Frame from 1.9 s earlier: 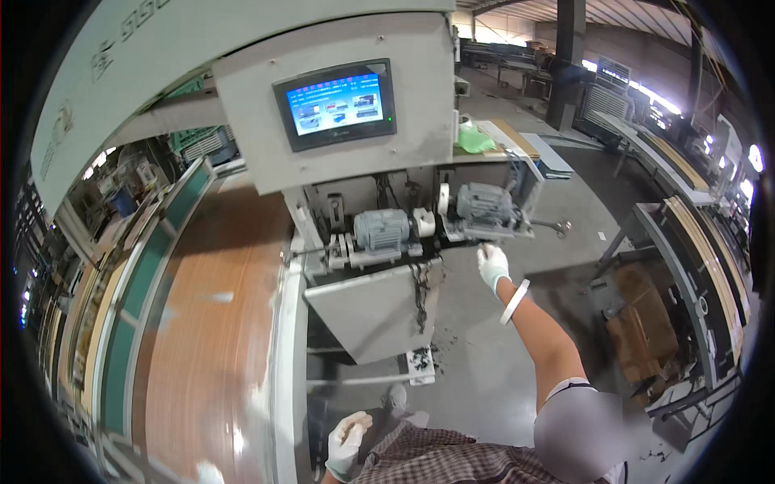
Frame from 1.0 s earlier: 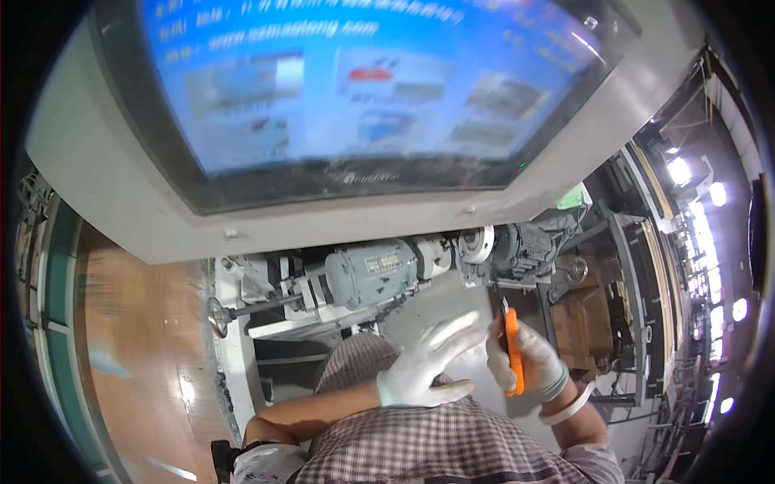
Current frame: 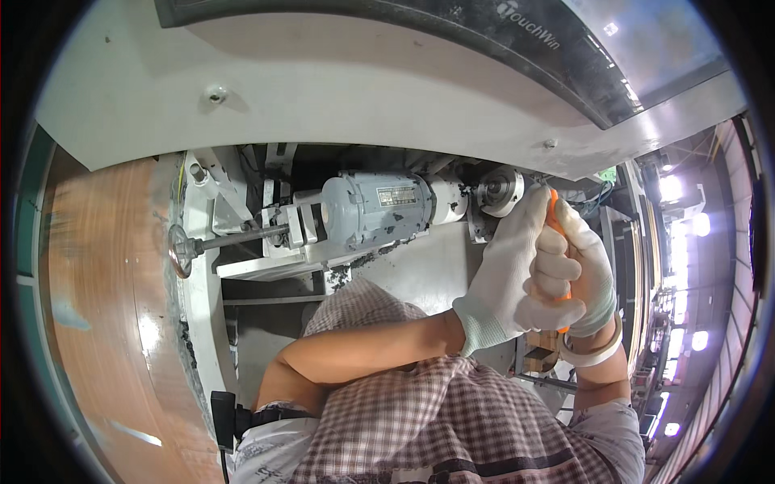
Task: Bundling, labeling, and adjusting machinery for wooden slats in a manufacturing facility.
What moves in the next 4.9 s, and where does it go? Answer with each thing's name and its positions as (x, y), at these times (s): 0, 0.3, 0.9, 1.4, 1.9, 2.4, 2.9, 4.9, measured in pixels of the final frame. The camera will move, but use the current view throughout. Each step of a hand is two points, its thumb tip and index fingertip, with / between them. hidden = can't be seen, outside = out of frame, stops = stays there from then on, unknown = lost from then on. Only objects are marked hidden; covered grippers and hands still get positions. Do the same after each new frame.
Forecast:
orange utility knife: (556, 242) (555, 241) (561, 239) (560, 240) (557, 235) (520, 290) (446, 267) hidden
roll of white tape: (593, 348) (593, 347) (595, 347) (593, 349) (593, 342) (527, 341) (494, 338) (493, 386)
left hand: (574, 307)/(550, 190) (572, 305)/(541, 191) (578, 309)/(551, 186) (570, 301)/(548, 184) (569, 291)/(544, 181) (484, 261)/(479, 225) (433, 248)/(442, 246) (506, 409)/(508, 399)
right hand: (571, 197)/(566, 243) (569, 194)/(565, 236) (573, 197)/(562, 221) (572, 200)/(553, 217) (567, 192)/(550, 217) (524, 256)/(498, 275) (445, 256)/(435, 259) (506, 350)/(497, 348)

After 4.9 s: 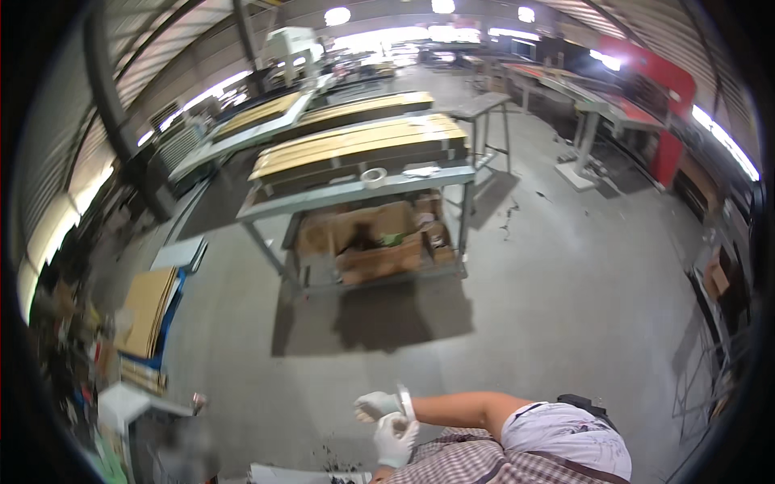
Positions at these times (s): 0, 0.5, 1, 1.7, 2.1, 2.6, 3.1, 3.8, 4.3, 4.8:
roll of white tape: (406, 404) (499, 254) (539, 152) (485, 102) (469, 106) (463, 99) (447, 96) (403, 95) (403, 94) (437, 89)
labeled bundle of tan slats: (354, 110) (354, 110) (354, 110) (354, 110) (354, 110) (354, 110) (354, 110) (370, 116) (399, 108) (407, 94)
left hand: (413, 426)/(400, 423) (497, 258)/(493, 259) (534, 155)/(533, 156) (483, 103)/(481, 102) (464, 108)/(461, 107) (449, 121)/(442, 125) (420, 100)/(409, 98) (414, 107)/(413, 118) (439, 105)/(437, 111) (443, 92)/(438, 93)
right hand: (351, 406)/(352, 412) (487, 265)/(475, 259) (535, 153)/(528, 147) (486, 104)/(482, 105) (470, 106)/(466, 107) (463, 102)/(463, 103) (448, 98)/(449, 100) (409, 100)/(406, 99) (409, 99)/(407, 98) (443, 90)/(442, 92)

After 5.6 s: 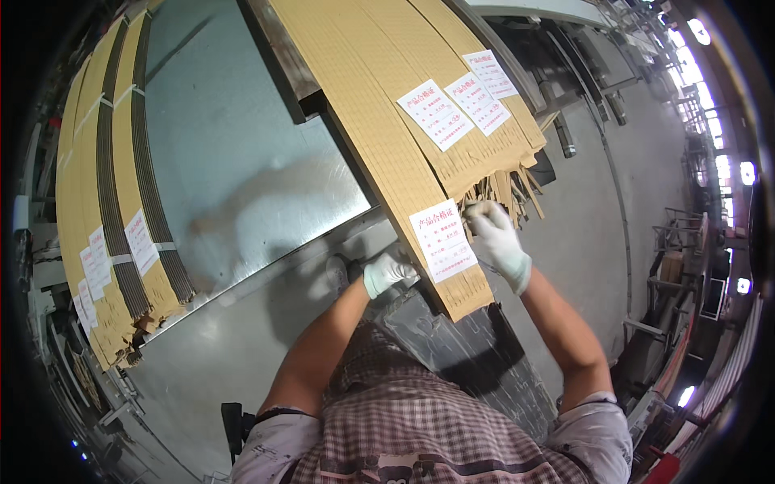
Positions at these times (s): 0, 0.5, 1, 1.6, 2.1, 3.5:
roll of white tape: (484, 218) (455, 258) (487, 229) (513, 249) (487, 220) (493, 240)
labeled bundle of tan slats: (369, 127) (376, 108) (402, 128) (464, 259) stops
left hand: (419, 272)/(431, 247) (462, 279)/(464, 273) (476, 280)/(461, 229) (438, 298)/(430, 301) (402, 264)/(405, 271) (436, 289)/(424, 288)
right hand: (458, 230)/(461, 228) (448, 298)/(460, 224) (467, 236)/(473, 238) (502, 289)/(487, 276) (473, 230)/(460, 224) (476, 251)/(467, 247)

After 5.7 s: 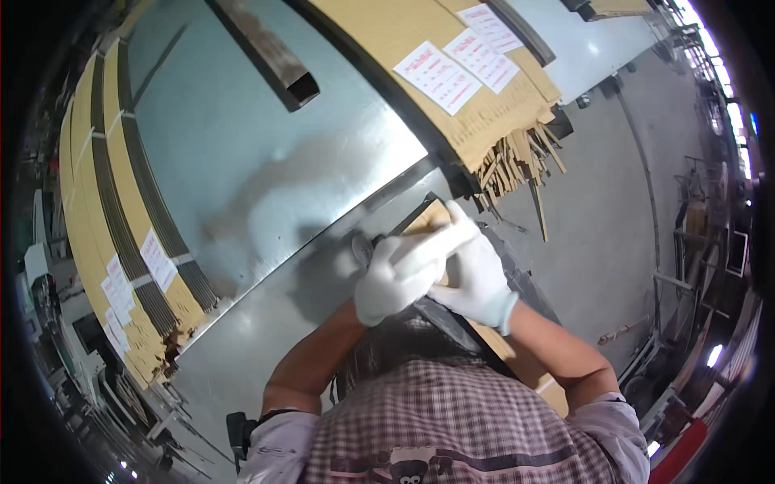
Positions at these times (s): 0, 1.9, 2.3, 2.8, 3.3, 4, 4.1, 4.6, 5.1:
roll of white tape: (436, 247) hidden hidden (379, 465) (196, 296) (559, 282) (568, 280) (517, 62) (493, 51)
narrow gray metal stand: (518, 284) (518, 284) (518, 284) (518, 284) (518, 284) (503, 298) (513, 288) (597, 294) (597, 294)
labeled bundle of tan slats: (503, 339) (425, 451) (357, 432) outside (93, 224) (134, 165) stops
labeled bundle of tan slats: (394, 34) (394, 34) (394, 34) (394, 34) (394, 34) (394, 34) (394, 34) outside (491, 80)
left hand: (440, 272)/(443, 269) (415, 451)/(421, 430) (344, 408)/(349, 389) (223, 455)/(217, 432) (100, 167)/(108, 157) (384, 229)/(351, 172) (433, 173)/(394, 150) (434, 105)/(398, 126) (490, 235)/(463, 232)
right hand: (437, 281)/(449, 226) (419, 453)/(439, 429) (362, 456)/(351, 424) (410, 475)/(353, 461) (195, 322)/(182, 267) (533, 288)/(550, 273) (546, 294)/(558, 285) (501, 92)/(491, 78) (480, 78)/(460, 59)

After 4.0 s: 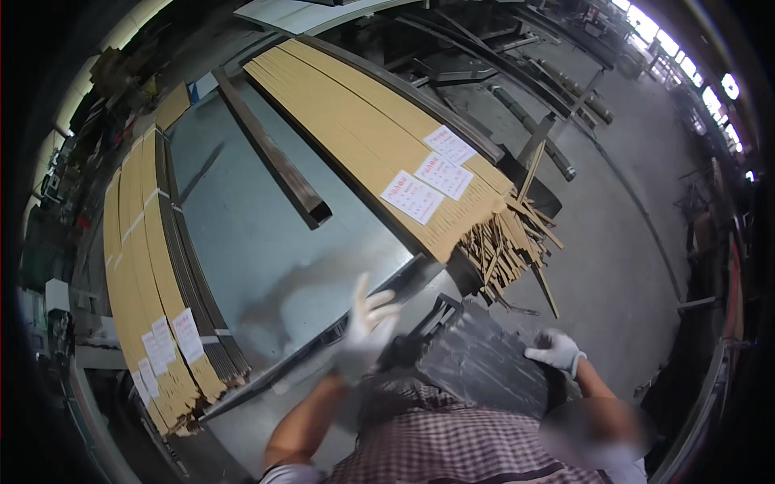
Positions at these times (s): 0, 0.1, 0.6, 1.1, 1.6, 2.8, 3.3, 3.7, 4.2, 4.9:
roll of white tape: (547, 341) (560, 338) (462, 174) (447, 169) (501, 227) (482, 299) (501, 256) (522, 267) (492, 292) (498, 268)
narrow gray metal stand: (503, 369) (512, 359) (566, 335) stops
labeled bundle of tan slats: (341, 131) (341, 131) (326, 134) (406, 202) (422, 206) (394, 200) (401, 202) (458, 268) (458, 268) (448, 270)
left hand: (377, 314)/(353, 278) (412, 273)/(386, 261) (410, 222)/(389, 242) (471, 315)/(450, 318) (456, 299)/(420, 292) (480, 311)/(484, 301) (501, 292)/(477, 255) (468, 320)/(466, 323) (472, 327)/(471, 316) (449, 321)/(453, 310)
right hand: (523, 352)/(539, 336) (539, 356)/(553, 346) (453, 202)/(444, 193) (441, 194)/(423, 183) (507, 257)/(469, 232) (481, 314)/(475, 267) (495, 264)/(497, 263) (540, 297)/(532, 298) (505, 318)/(467, 321) (470, 309)/(475, 280)

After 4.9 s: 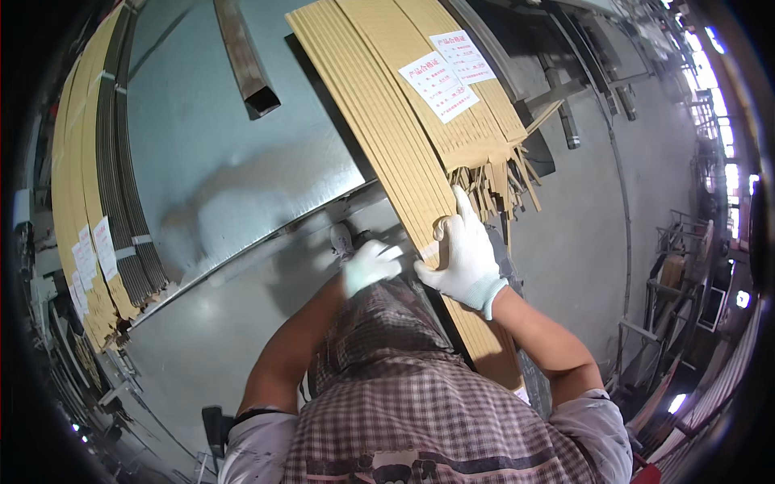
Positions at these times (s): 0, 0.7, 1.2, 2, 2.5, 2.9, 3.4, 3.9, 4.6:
roll of white tape: (480, 233) (490, 207) (490, 219) (491, 250) (484, 217) (477, 219) (467, 226) (456, 234) (506, 214)
labeled bundle of tan slats: (418, 206) (439, 231) (463, 288) (486, 344) (486, 344) (486, 344) (478, 348) (516, 349) (502, 348)
left hand: (399, 265)/(409, 252) (472, 251)/(458, 208) (407, 232)/(392, 217) (423, 287)/(403, 265) (406, 255)/(408, 254) (433, 256)/(440, 222) (394, 275)/(403, 256) (453, 259)/(462, 246) (470, 255)/(463, 229)
right hand: (428, 265)/(446, 232) (471, 217)/(470, 214) (474, 228)/(468, 207) (482, 306)/(445, 267) (468, 231)/(463, 219) (454, 230)/(466, 215) (424, 261)/(444, 249) (454, 292)/(491, 190) (489, 218)/(488, 215)

